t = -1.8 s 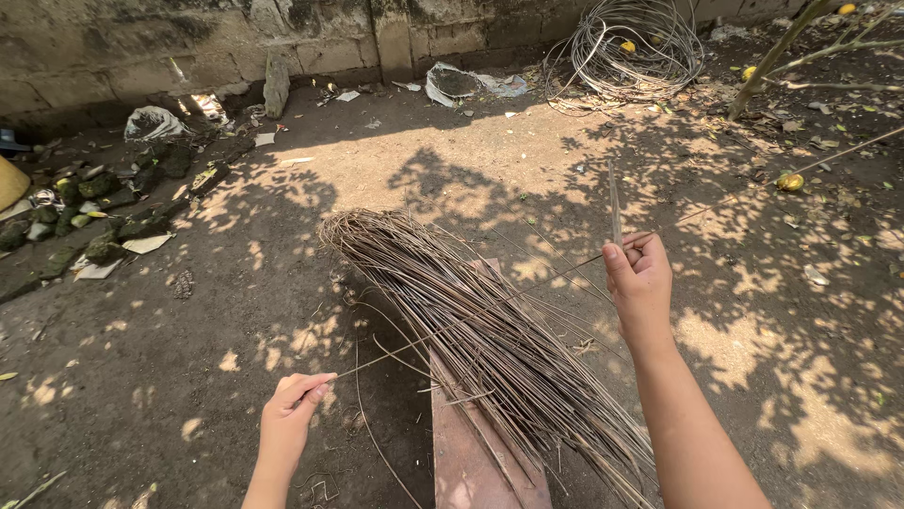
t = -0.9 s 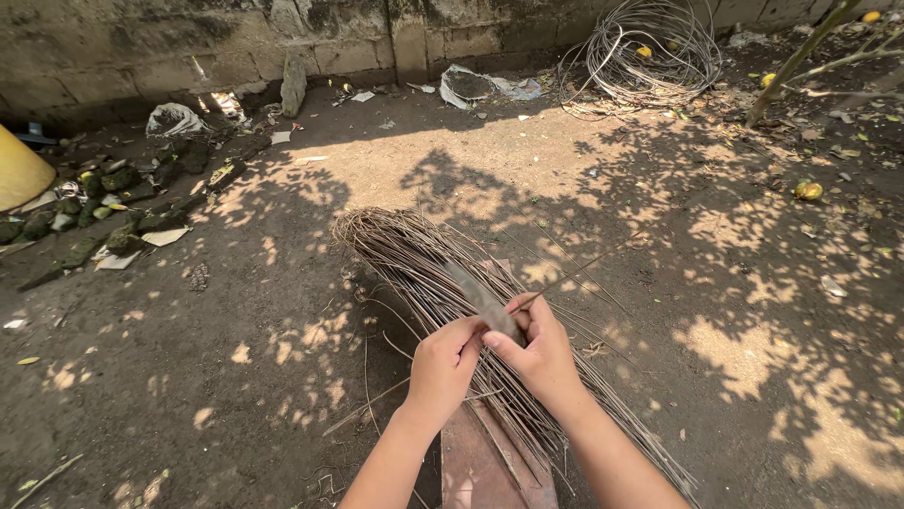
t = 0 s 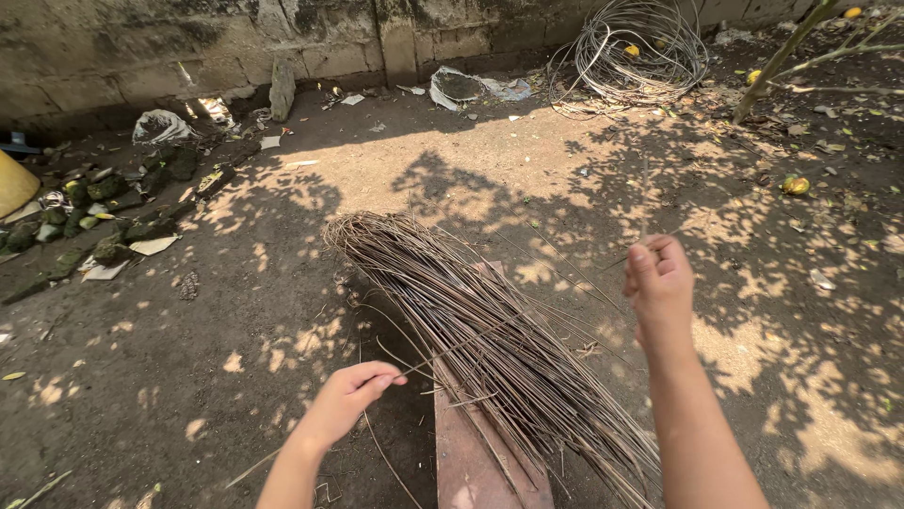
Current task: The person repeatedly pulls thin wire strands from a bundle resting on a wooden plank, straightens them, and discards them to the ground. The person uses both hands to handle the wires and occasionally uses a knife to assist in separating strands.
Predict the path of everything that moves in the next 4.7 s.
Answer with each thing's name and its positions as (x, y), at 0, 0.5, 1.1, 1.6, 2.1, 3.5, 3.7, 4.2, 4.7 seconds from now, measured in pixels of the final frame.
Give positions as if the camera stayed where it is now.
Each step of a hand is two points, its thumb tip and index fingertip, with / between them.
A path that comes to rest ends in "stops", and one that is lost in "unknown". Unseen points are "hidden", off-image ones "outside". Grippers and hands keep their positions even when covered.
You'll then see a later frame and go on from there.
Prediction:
steel knife: (644, 219) (594, 261) (626, 239) (527, 314) (564, 251) (465, 295) (486, 252) (473, 313) (470, 335)
thin brown strand: (523, 308) (448, 305) (491, 330) (423, 301) (412, 324) (459, 310) (466, 309) (471, 337) (475, 352)
left hand: (386, 381)/(398, 381) (359, 348)/(365, 343) (400, 381)/(405, 380) (322, 302)/(315, 304) (371, 346)/(366, 349) (469, 307)/(480, 302) (468, 316)/(480, 312) (472, 339)/(488, 335) (480, 342)/(485, 353)
right hand: (635, 246)/(637, 251) (578, 273)/(582, 271) (628, 244)/(619, 255) (528, 310)/(509, 316) (572, 258)/(537, 265) (484, 280)/(509, 277) (485, 275)/(509, 283) (489, 325)/(513, 324) (489, 337)/(513, 329)

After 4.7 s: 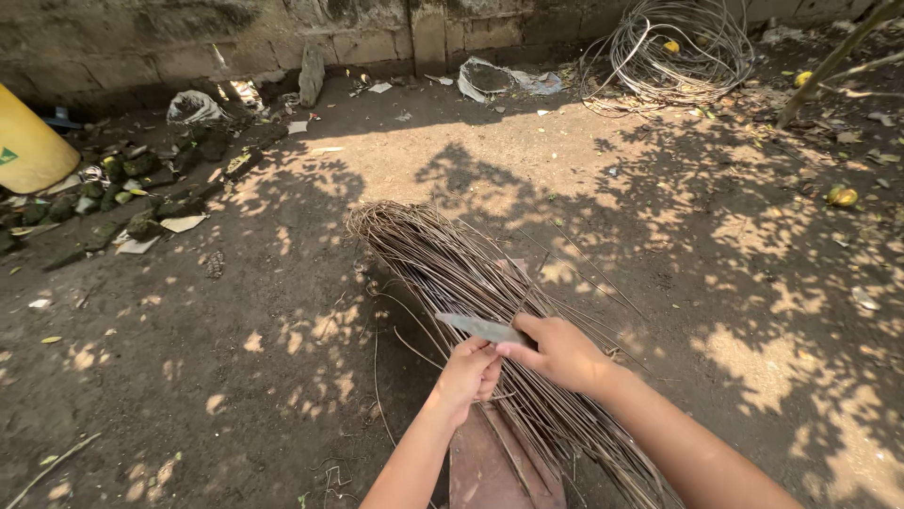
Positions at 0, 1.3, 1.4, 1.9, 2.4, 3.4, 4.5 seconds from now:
steel knife: (490, 331) (478, 300) (504, 291) (498, 323) (554, 269) (528, 306) (498, 334)
thin brown strand: (494, 348) (491, 318) (495, 317) (507, 348) (521, 340) (518, 344) (500, 352)
left hand: (500, 338)/(504, 349) (484, 333)/(486, 322) (495, 325)/(497, 323) (499, 338)/(508, 352) (510, 347)/(517, 371) (514, 353)/(522, 369) (502, 357)/(511, 353)
right hand: (510, 334)/(534, 328) (497, 318)/(498, 308) (504, 311)/(513, 297) (520, 335)/(519, 305) (549, 297)/(539, 291) (531, 332)/(530, 321) (521, 361)/(518, 333)

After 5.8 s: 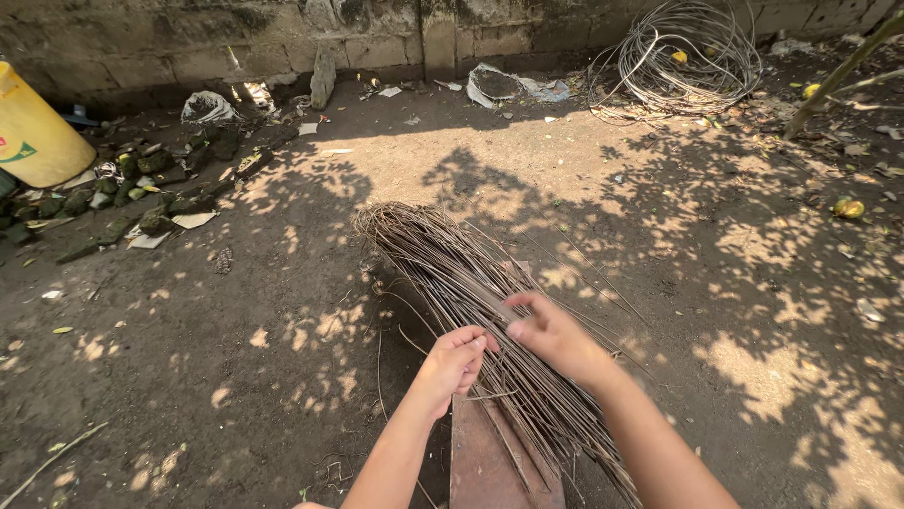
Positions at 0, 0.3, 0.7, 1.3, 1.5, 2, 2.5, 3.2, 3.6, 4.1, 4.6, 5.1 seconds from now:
steel knife: (494, 304) (489, 313) (523, 297) (495, 334) (524, 294) (503, 320) (527, 343) (611, 312) (663, 224) (530, 327) (576, 306) (577, 315)
thin brown strand: (493, 336) (500, 332) (504, 333) (482, 341) (493, 323) (493, 335) (484, 378) hidden hidden (587, 264) stops
left hand: (483, 340)/(494, 348) (494, 342)/(503, 354) (495, 347)/(506, 360) (489, 333)/(496, 331) (490, 335)/(497, 336) (490, 341)/(503, 352) (480, 379)/(484, 379) (543, 310)/(559, 282) (504, 401)/(508, 368) (505, 408)/(509, 395) (463, 441)/(464, 435) (459, 456)/(461, 449)
right hand: (516, 319)/(514, 301) (507, 326)/(508, 308) (531, 307)/(533, 299) (518, 333)/(539, 339) (520, 323)/(541, 335) (529, 328)/(543, 330) (546, 379)/(547, 353) (608, 330)/(609, 325) (665, 246)/(677, 233) (540, 348)/(549, 346) (579, 322)/(587, 317) (582, 332)/(588, 321)

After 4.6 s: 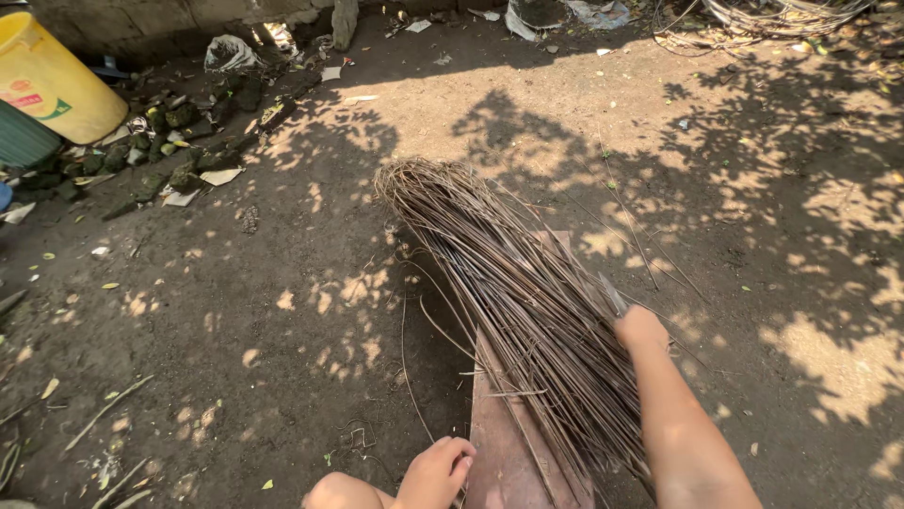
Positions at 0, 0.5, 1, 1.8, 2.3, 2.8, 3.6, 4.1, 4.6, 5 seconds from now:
steel knife: (616, 301) (616, 312) (640, 276) (550, 396) (535, 404) (523, 329) (510, 307) (508, 316) (538, 297) (509, 327)
thin brown strand: hidden hidden (659, 347) (479, 335) (489, 154) (600, 183) (697, 218) (649, 174) (633, 182) (673, 181)
left hand: (467, 461)/(470, 453) (463, 476)/(465, 466) (497, 467)/(503, 455) (444, 415)/(453, 410) (443, 315)/(450, 283) (506, 322)/(516, 317) (515, 339)/(510, 338) (518, 324)/(524, 337) (526, 334)/(525, 333) (516, 328)/(521, 341)
right hand: (618, 320)/(629, 315) (621, 333)/(629, 320) (627, 313)/(625, 310) (549, 415)/(564, 387) (531, 414)/(546, 391) (522, 357)/(518, 312) (508, 330)/(529, 310) (520, 345)/(522, 322) (531, 319)/(548, 298) (519, 361)/(520, 327)

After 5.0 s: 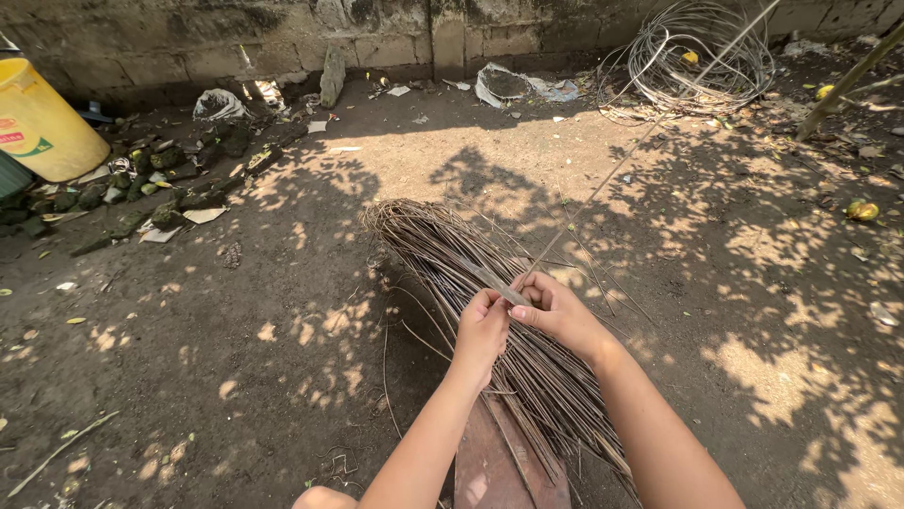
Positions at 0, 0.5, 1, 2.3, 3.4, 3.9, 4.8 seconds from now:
steel knife: (501, 288) (493, 283) (480, 278) outside (590, 220) (687, 182) (491, 282)
thin brown strand: (607, 180) (572, 168) (558, 163) (218, 346) (581, 246) (593, 230) (591, 214)
left hand: (505, 295)/(509, 305) (495, 301)/(493, 303) (482, 299)/(482, 305) (168, 399)/(177, 404) (489, 323)/(488, 317) (365, 316)/(374, 308) (463, 297)/(466, 294)
right hand: (511, 311)/(509, 291) (493, 308)/(501, 292) (482, 297)/(496, 282) outside (592, 239)/(588, 236) (679, 197)/(680, 205) (496, 306)/(493, 279)

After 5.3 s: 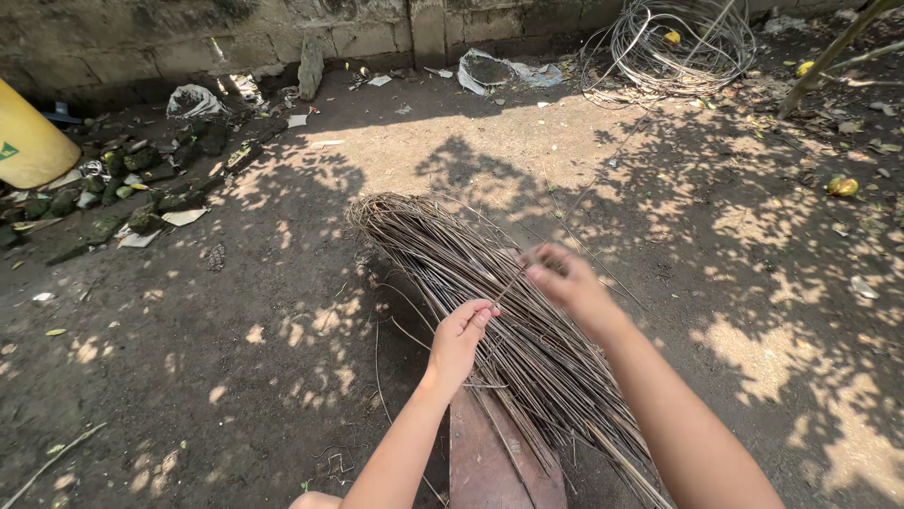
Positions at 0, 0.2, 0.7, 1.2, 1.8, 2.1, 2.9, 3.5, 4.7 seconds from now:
steel knife: (528, 257) (492, 290) (665, 193) (866, 141) (525, 238) (527, 246) (757, 183) (525, 237) (505, 263)
thin brown strand: (582, 198) (590, 174) (560, 255) (139, 343) (547, 227) (587, 177) (517, 233) (510, 254) (476, 183)
left hand: (491, 312)/(500, 309) (492, 319)/(505, 325) (377, 352)/(383, 364) (125, 402)/(139, 394) (487, 279)/(497, 292) (507, 287)/(515, 288) (385, 272)/(390, 267) (483, 270)/(491, 263) (485, 235)/(482, 234)
right hand: (522, 279)/(528, 261) (518, 299)/(512, 278) (661, 207)/(652, 208) (835, 153)/(827, 171) (524, 250)/(519, 235) (533, 260)/(533, 247) (757, 159)/(752, 173) (533, 246)/(523, 225) (522, 266)/(523, 263)

